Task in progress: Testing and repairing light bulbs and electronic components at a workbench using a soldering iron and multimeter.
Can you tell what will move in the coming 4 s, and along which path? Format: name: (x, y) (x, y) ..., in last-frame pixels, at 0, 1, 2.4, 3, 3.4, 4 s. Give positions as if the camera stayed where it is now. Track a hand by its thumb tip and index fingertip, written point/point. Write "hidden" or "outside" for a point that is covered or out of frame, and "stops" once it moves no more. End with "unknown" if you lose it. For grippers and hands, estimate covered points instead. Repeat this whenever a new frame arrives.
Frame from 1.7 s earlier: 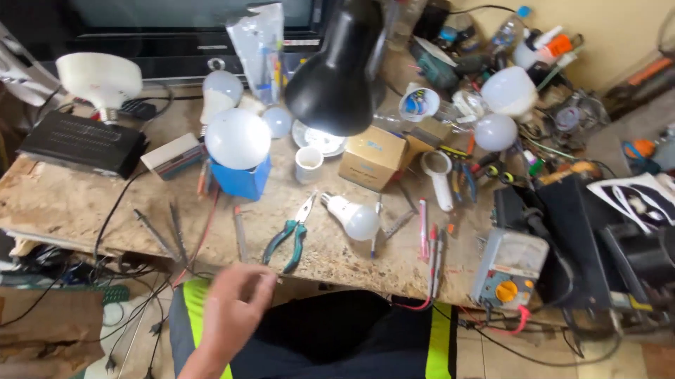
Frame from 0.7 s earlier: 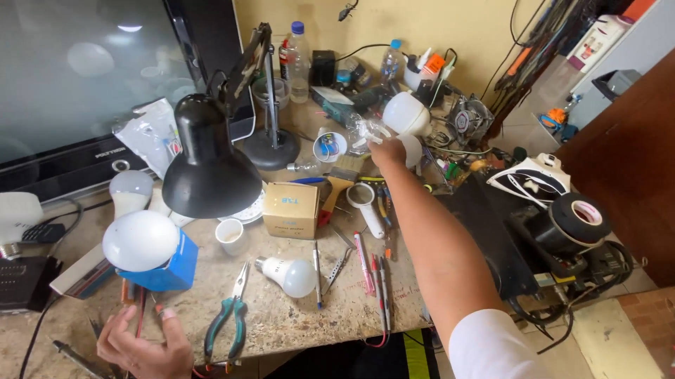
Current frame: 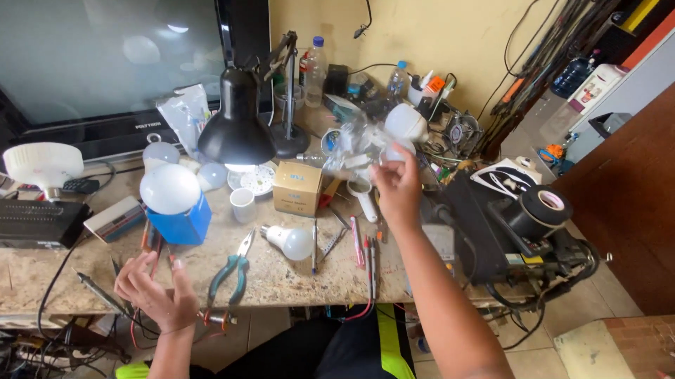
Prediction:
clear plastic bag: (356, 147) (374, 299) (382, 334) (387, 333) (379, 261) (363, 239)
black tape roll with white core: (548, 203) (549, 200) (396, 308) (380, 333) (380, 266) hidden
wide black tape roll with red core: (529, 219) (529, 219) (529, 219) (529, 219) (532, 204) (391, 264)
left hand: (178, 265)/(158, 258) (373, 322)/(369, 292) (388, 363)/(385, 322) (391, 339)/(392, 320) (375, 248)/(383, 252) (374, 254)/(374, 239)
right hand: (378, 169)/(396, 148) (532, 219)/(541, 210) (393, 318)/(384, 289) (422, 327)/(414, 293) (510, 231)/(522, 227) (423, 248)/(434, 216)

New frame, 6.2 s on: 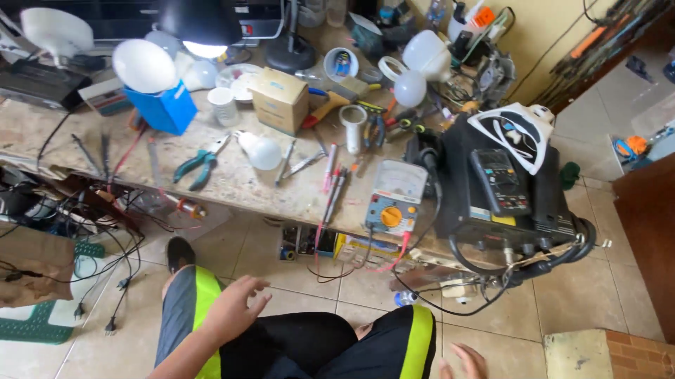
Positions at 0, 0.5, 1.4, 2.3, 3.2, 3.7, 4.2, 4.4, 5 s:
white LED bulb with handwriting: (259, 151) (259, 151) (254, 145) (264, 166) (271, 150) (258, 142) stops
black desk lamp: (200, 21) (200, 21) (200, 21) (200, 21) (200, 21) (221, 5) outside (250, 17) outside
left hand: (270, 299)/(269, 288) (174, 178)/(160, 161) (169, 175)/(162, 159) (247, 152)/(251, 155) (218, 121)/(212, 105) outside outside outside outside
right hand: (427, 344)/(437, 326) (292, 183)/(302, 158) (249, 164)/(264, 133) (261, 173)/(278, 156) (266, 152)/(282, 144) (242, 157)/(265, 129) (308, 42)/(322, 34) (291, 23)/(314, 12) (299, 7)/(297, 12)

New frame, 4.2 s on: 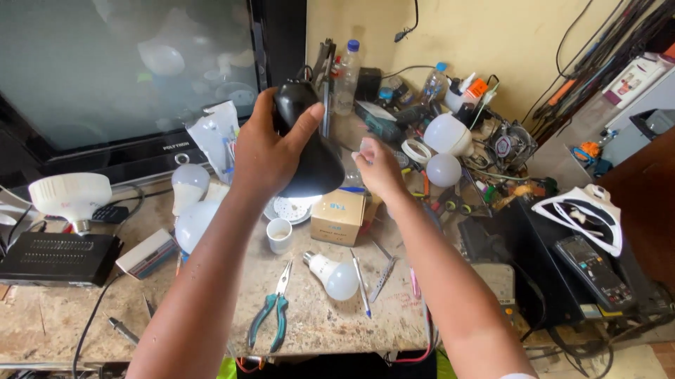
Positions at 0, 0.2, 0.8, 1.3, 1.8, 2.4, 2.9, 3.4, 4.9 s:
black desk lamp: (306, 153) (303, 149) (300, 109) (334, 108) (311, 117) stops
white LED tester box: (148, 254) (148, 254) (148, 254) (148, 254) (148, 254) (128, 268) (113, 276) (108, 276) hidden
large white bulb without dome: (71, 196) (71, 196) (71, 196) (71, 196) (71, 196) (71, 196) (71, 196) (71, 196) (155, 189)
black set-top box: (58, 258) (58, 258) (58, 258) (58, 258) (58, 258) (58, 258) (47, 258) (39, 258) (39, 258)
left hand: (319, 108)/(287, 95) (309, 90)/(273, 78) (310, 57)/(276, 23) (157, 219)/(129, 196) (146, 297)/(110, 276) (123, 285)/(101, 265) (102, 297)/(85, 274) (109, 277)/(69, 259) (171, 157)/(143, 148)
right hand: (353, 156)/(362, 144) (322, 135)/(338, 118) (335, 123)/(328, 125) (363, 147)/(358, 136) (363, 284)/(369, 268) (367, 288)/(372, 274) (365, 290)/(371, 274) (365, 294)/(370, 277) (355, 256)/(371, 233)

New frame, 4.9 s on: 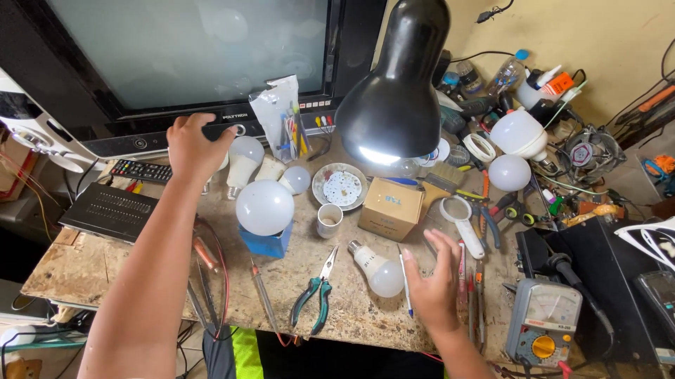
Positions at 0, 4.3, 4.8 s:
left hand: (232, 128)/(206, 115) (368, 315)/(352, 294) (380, 306)/(367, 284)
right hand: (406, 255)/(427, 233) (525, 140)/(528, 117) (402, 299)/(405, 275)

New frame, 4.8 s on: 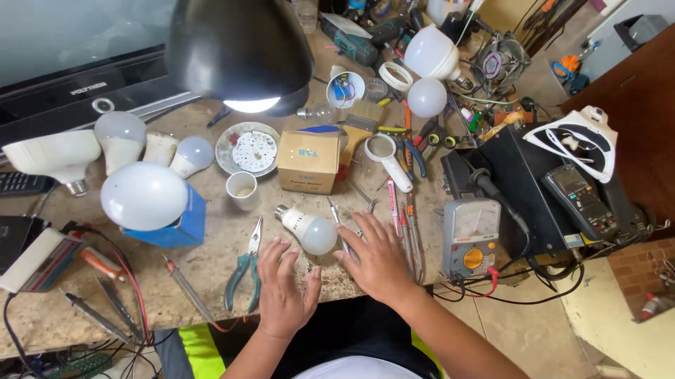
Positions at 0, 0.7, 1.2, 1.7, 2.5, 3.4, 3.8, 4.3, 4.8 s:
white LED bulb with handwriting: (309, 231) (309, 231) (309, 231) (309, 231) (287, 248) stops
small brown cardboard box: (309, 161) (306, 160) (312, 165) (350, 175) (303, 195) stops
wooden paintbrush with red tip: (356, 128) (356, 128) (356, 128) (356, 128) hidden (394, 131) (409, 122) (406, 132) (406, 132)
blue-handled cutters: (320, 130) (320, 130) (320, 130) (320, 130) (320, 130) (340, 151) (354, 122) (367, 128) (367, 128)
small clear glass bulb: (319, 112) (319, 112) (319, 112) (319, 112) (319, 112) (319, 112) (372, 89) (375, 102) (375, 102)
left hand: (316, 269)/(296, 252) (215, 77)/(138, 16) (211, 198)/(175, 181) (245, 247)/(225, 233) (283, 273)/(269, 259) (296, 278)/(279, 260) stops
right hand: (339, 255)/(340, 230) (305, 183)/(333, 122) (315, 191)/(333, 139) (352, 198)/(370, 151) (327, 154)/(327, 127) (338, 160)/(342, 141) (355, 133)/(359, 120) (372, 219)/(370, 191) (356, 197)/(367, 177)

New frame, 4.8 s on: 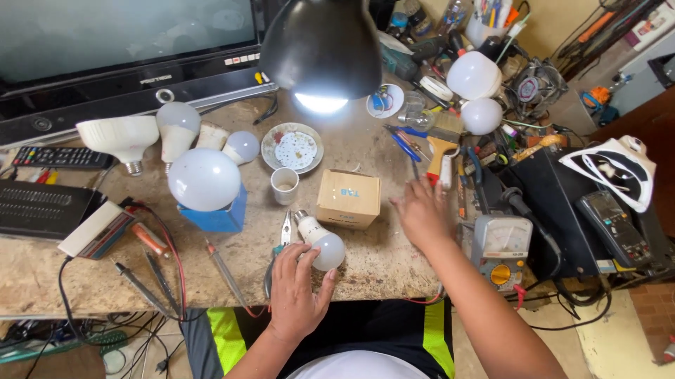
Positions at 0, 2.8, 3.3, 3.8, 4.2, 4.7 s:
black power plug with cord: hidden outside (85, 344) (83, 325) (82, 324) (84, 318)
left hand: (332, 271)/(318, 250) outside (89, 339)/(79, 341) (80, 327)/(76, 327) (76, 330)/(73, 329) (85, 327)/(79, 326)

